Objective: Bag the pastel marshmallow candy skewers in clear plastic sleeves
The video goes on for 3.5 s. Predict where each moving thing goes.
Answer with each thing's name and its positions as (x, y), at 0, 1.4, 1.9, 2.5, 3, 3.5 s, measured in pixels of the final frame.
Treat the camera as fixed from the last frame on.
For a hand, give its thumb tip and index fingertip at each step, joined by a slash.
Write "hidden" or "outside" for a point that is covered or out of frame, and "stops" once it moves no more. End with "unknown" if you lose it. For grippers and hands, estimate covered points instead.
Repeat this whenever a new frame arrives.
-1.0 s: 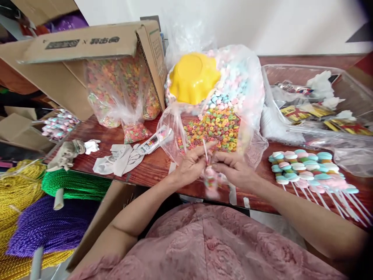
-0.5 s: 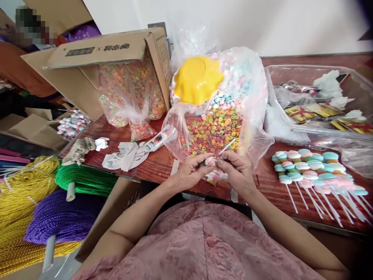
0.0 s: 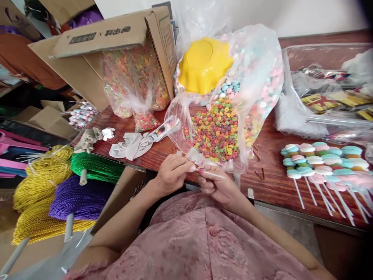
blue and pink marshmallow skewer: hidden (350, 176) (300, 174) (246, 172) (238, 178) (235, 183)
clear printed plastic sleeve: hidden (216, 163) (215, 164) (211, 164) (209, 167) (214, 178)
left hand: (185, 170)/(192, 168) (213, 165)/(215, 169) (206, 164)/(207, 168) (204, 165)/(205, 167) (210, 170)/(207, 173) (210, 177)/(209, 179)
right hand: (200, 173)/(200, 173) (349, 189)/(350, 191) unknown

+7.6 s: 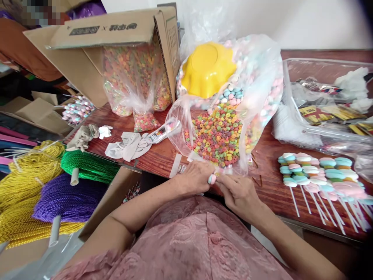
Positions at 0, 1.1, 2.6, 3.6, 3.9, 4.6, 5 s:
blue and pink marshmallow skewer: (210, 179) (206, 158) (205, 168) (202, 170) (204, 172) (211, 156) (204, 144)
clear printed plastic sleeve: (208, 178) (205, 158) (204, 168) (202, 170) (204, 172) (208, 154) (203, 141)
left hand: (210, 181)/(209, 179) (204, 160)/(198, 160) (202, 170)/(200, 170) (206, 176)/(204, 175) (208, 178)/(207, 177) (218, 173)/(223, 175) (223, 166)/(225, 175)
right hand: (222, 182)/(219, 188) (226, 164)/(220, 167) (225, 171)/(222, 176) (216, 169)/(212, 171) (224, 174)/(220, 180) (234, 174)/(231, 172) (219, 178)/(212, 180)

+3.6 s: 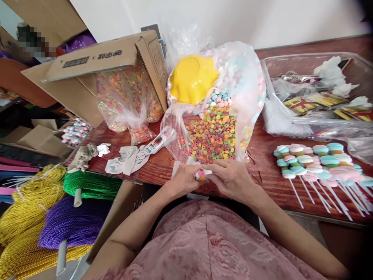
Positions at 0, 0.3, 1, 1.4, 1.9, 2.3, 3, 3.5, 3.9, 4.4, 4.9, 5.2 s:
blue and pink marshmallow skewer: (200, 174) (202, 176) (204, 160) (197, 149) (201, 152) (206, 152) (220, 181) (210, 171) (220, 183) (236, 173) (227, 168) (218, 165)
clear printed plastic sleeve: (200, 174) (202, 176) (201, 158) (195, 147) (200, 149) (206, 150) (220, 181) (210, 171) (220, 183) (238, 172) (229, 166) (220, 163)
left hand: (205, 180)/(203, 179) (207, 181)/(206, 181) (211, 176)/(219, 177) (216, 168)/(220, 177) (210, 168)/(212, 182) (210, 167)/(213, 174) (226, 188)/(214, 200) (209, 181)/(211, 183) (219, 189)/(213, 197) (222, 181)/(218, 189) (216, 178)/(213, 185) (208, 177)/(207, 184)
right hand: (212, 172)/(209, 174) (220, 176)/(218, 182) (230, 174)/(226, 173) (215, 180)/(209, 183) (214, 170)/(209, 169) (211, 178)/(205, 173) (223, 179)/(214, 181) (218, 178)/(208, 170) (219, 191)/(220, 190) (264, 178)/(262, 183) (241, 178)/(241, 180) (250, 180)/(248, 185)

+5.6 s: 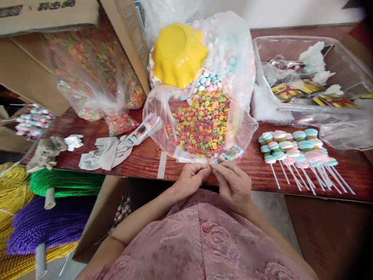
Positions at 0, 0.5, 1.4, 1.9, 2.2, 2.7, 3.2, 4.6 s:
blue and pink marshmallow skewer: (227, 156) (214, 153) (212, 152) (221, 156) (231, 191) (227, 217) (222, 217) (189, 139)
clear printed plastic sleeve: (228, 156) (216, 151) (214, 151) (223, 155) (234, 192) (229, 219) (225, 220) (189, 138)
gold twist tie: (210, 165) (198, 165) (196, 164) (198, 164) (200, 175) (199, 187) (193, 187) hidden
left hand: (212, 168)/(208, 178) (203, 169)/(198, 179) (197, 167)/(195, 174) (202, 169)/(200, 178) (200, 183)/(198, 185) (198, 196)/(196, 197) (192, 193)/(189, 189) (194, 148)/(203, 141)
right hand: (219, 173)/(209, 168) (208, 172)/(197, 166) (206, 172)/(204, 155) (203, 173)/(208, 174) (206, 182)/(205, 185) (207, 197)/(201, 196) (196, 194)/(196, 189) (203, 156)/(200, 163)

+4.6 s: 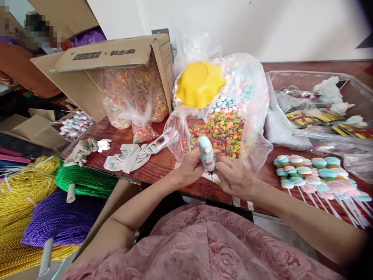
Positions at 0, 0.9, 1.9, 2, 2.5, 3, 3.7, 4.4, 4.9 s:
blue and pink marshmallow skewer: (206, 153) (211, 162) (126, 208) hidden hidden hidden hidden hidden hidden
clear printed plastic sleeve: (206, 152) (212, 162) (125, 209) hidden hidden hidden hidden hidden hidden
white and pink marshmallow skewer: hidden hidden hidden hidden hidden hidden hidden (339, 185) (318, 167)
right hand: (218, 170)/(215, 176) (202, 177)/(200, 180) (204, 184)/(206, 188) (212, 184)/(213, 189) (244, 195)/(241, 202) (237, 170)/(229, 155) (263, 181)/(255, 173) (324, 191)/(322, 192) (330, 192)/(332, 194)

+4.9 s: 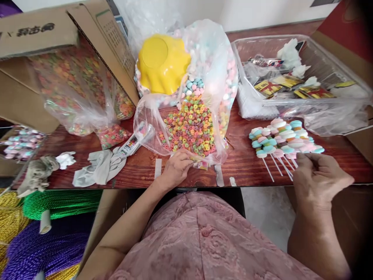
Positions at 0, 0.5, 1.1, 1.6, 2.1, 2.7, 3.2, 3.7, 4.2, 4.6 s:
white and pink marshmallow skewer: (286, 134) (259, 164) (251, 164) (252, 166) (228, 168) (217, 172) (211, 172) (204, 172) (204, 173) (197, 175)
clear printed plastic sleeve: (198, 163) (199, 165) (200, 164) (200, 168) (199, 166) (196, 168) (196, 169) (193, 173) stops
left hand: (193, 163)/(195, 168) (194, 165)/(194, 168) (193, 163)/(194, 166) (193, 170)/(193, 169) (192, 169)/(193, 169) (193, 172)/(194, 172) (195, 176)/(197, 171) (208, 184)/(198, 177) (210, 183)/(197, 176) (212, 185)/(199, 177)
right hand: (296, 155)/(298, 155) (292, 169)/(291, 166) (267, 159)/(266, 160) (271, 163)/(270, 160) (265, 167)/(274, 164) (248, 170)/(253, 170) (242, 170)/(244, 168) (231, 168)/(231, 171) (234, 168)/(235, 171) (210, 168)/(210, 172)

